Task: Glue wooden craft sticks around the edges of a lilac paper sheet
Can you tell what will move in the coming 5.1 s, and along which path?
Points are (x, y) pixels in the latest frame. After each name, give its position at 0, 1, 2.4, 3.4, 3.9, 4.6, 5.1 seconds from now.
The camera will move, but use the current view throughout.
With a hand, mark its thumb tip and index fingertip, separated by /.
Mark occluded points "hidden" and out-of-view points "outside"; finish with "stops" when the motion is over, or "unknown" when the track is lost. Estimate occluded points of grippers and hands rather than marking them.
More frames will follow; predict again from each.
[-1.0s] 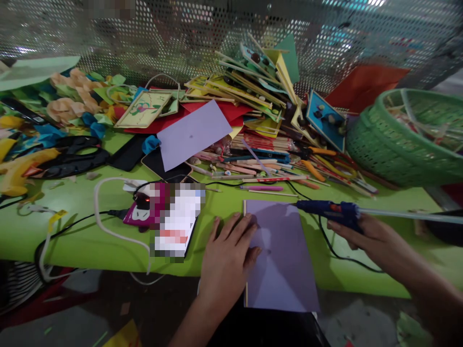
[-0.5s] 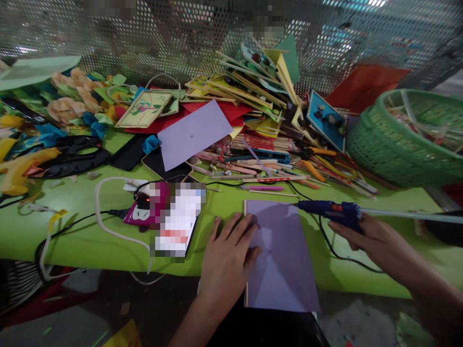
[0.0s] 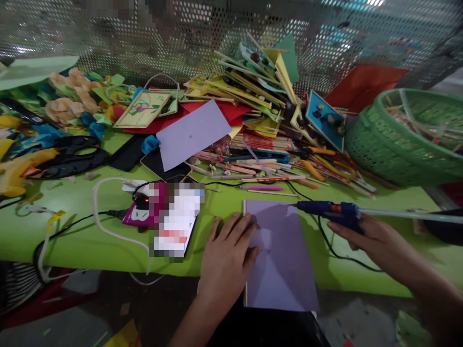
dark blue hot glue gun: (335, 211) (338, 212) (322, 210) (339, 211) (340, 212) (416, 213) (374, 206)
left hand: (256, 244)/(257, 227) (256, 243)/(257, 226) (255, 244)/(258, 228) (254, 244)/(257, 227) (254, 243)/(257, 226) (248, 241)/(253, 226) (245, 240)/(252, 224)
right hand: (326, 221)/(349, 240) (331, 222)/(354, 241) (315, 220)/(338, 237) (331, 222)/(351, 239) (330, 223)/(350, 240) (397, 220)/(394, 230) (373, 211)/(375, 220)

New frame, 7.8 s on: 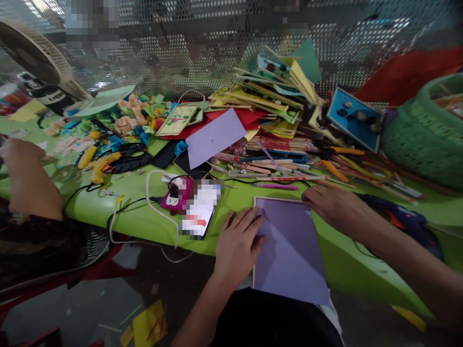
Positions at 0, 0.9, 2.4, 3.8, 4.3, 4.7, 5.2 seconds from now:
left hand: (262, 234)/(264, 219) (260, 233)/(265, 218) (261, 211)/(264, 198) (261, 208)/(260, 197) (264, 211)/(261, 197) (266, 213)/(261, 197) (261, 211)/(260, 199)
right hand: (307, 200)/(306, 205) (316, 214)/(299, 204) (319, 214)/(302, 202) (307, 221)/(294, 204) (306, 226)/(303, 199) unknown

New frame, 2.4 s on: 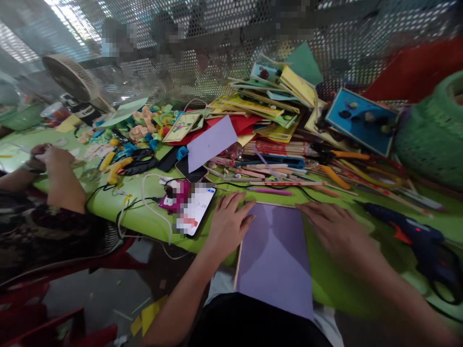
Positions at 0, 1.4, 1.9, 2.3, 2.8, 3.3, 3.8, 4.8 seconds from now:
lilac paper sheet with stick edging: (276, 255) (276, 255) (276, 255) (276, 255) (276, 255) (276, 255) (275, 254) (286, 265)
left hand: (252, 215)/(256, 203) (250, 212)/(252, 202) (254, 215)/(254, 201) (255, 217)/(253, 201) (252, 215)/(253, 203) (245, 215)/(249, 201) (247, 215)/(240, 217) (250, 220)/(249, 209)
right hand: (313, 222)/(296, 209) (300, 228)/(289, 210) (300, 233)/(294, 206) unknown

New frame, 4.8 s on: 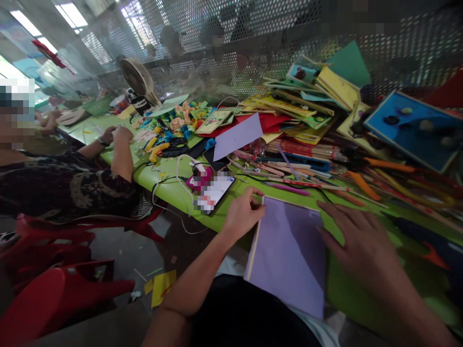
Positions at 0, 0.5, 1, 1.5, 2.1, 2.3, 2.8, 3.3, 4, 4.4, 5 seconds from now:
lilac paper sheet with stick edging: (289, 252) (278, 228) (297, 254) (300, 253) stops
thin wooden craft stick: (292, 203) (267, 183) (276, 204) (280, 202) (280, 204) (278, 204) (279, 205) (277, 205) (278, 203) (280, 203) (274, 205)
left hand: (261, 208)/(262, 198) (243, 197)/(239, 193) (253, 223)/(254, 225) (261, 218)/(266, 206) (262, 220)/(264, 209) (261, 220)/(264, 208) (261, 218)/(263, 209) (252, 212)/(255, 210) (254, 212)/(257, 209) (256, 213)/(261, 208) (251, 211)/(254, 210)
right hand: (321, 225)/(318, 204) (316, 228)/(313, 208) (302, 242)/(293, 224) (311, 229)/(303, 212) (300, 211)/(290, 199) (295, 214)/(286, 202) (292, 216)/(284, 202) (277, 225)/(268, 209) (302, 208)/(293, 194) (296, 212)/(289, 201) (287, 218)/(278, 205)

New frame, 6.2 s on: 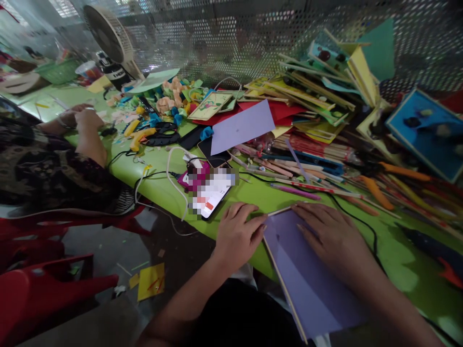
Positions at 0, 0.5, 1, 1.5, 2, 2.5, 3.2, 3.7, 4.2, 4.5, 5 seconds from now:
lilac paper sheet with stick edging: (310, 269) (310, 269) (310, 269) (310, 269) (313, 265) (301, 248) stops
thin wooden craft stick: (285, 209) (281, 211) (277, 209) (279, 208) (285, 209) (256, 209) (257, 203) stops
left hand: (262, 223)/(268, 217) (261, 221)/(263, 219) (250, 216)/(255, 214) (258, 219)/(261, 214) (277, 256)/(271, 243) (275, 257)/(264, 246) (263, 209)/(263, 199) (262, 209)/(262, 200) (259, 221)/(259, 210) (260, 226)/(259, 211) (260, 225)/(258, 207)
right hand: (301, 225)/(292, 207) (296, 228)/(286, 209) (276, 243)/(263, 222) (284, 238)/(273, 212) (315, 220)/(305, 198) (325, 221)/(315, 200) (324, 225)/(314, 201) (326, 225)/(315, 202) (310, 231)/(300, 213) (308, 233)/(298, 214) (305, 233)/(296, 215)

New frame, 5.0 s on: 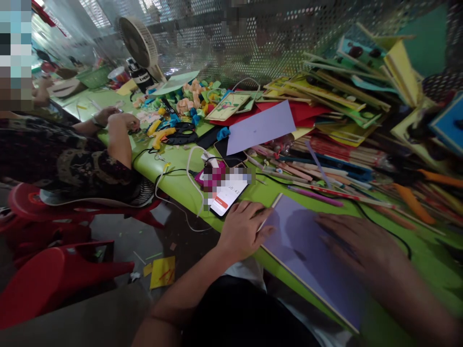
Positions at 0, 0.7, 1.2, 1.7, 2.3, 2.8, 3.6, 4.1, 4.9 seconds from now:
left hand: (276, 227)/(273, 209) (276, 228)/(273, 208) (281, 230)/(276, 205) (278, 228)/(275, 206) (276, 225)/(273, 210) (275, 229)/(272, 215) (278, 231)/(274, 206) (287, 223)/(279, 197) (275, 244)/(270, 218)

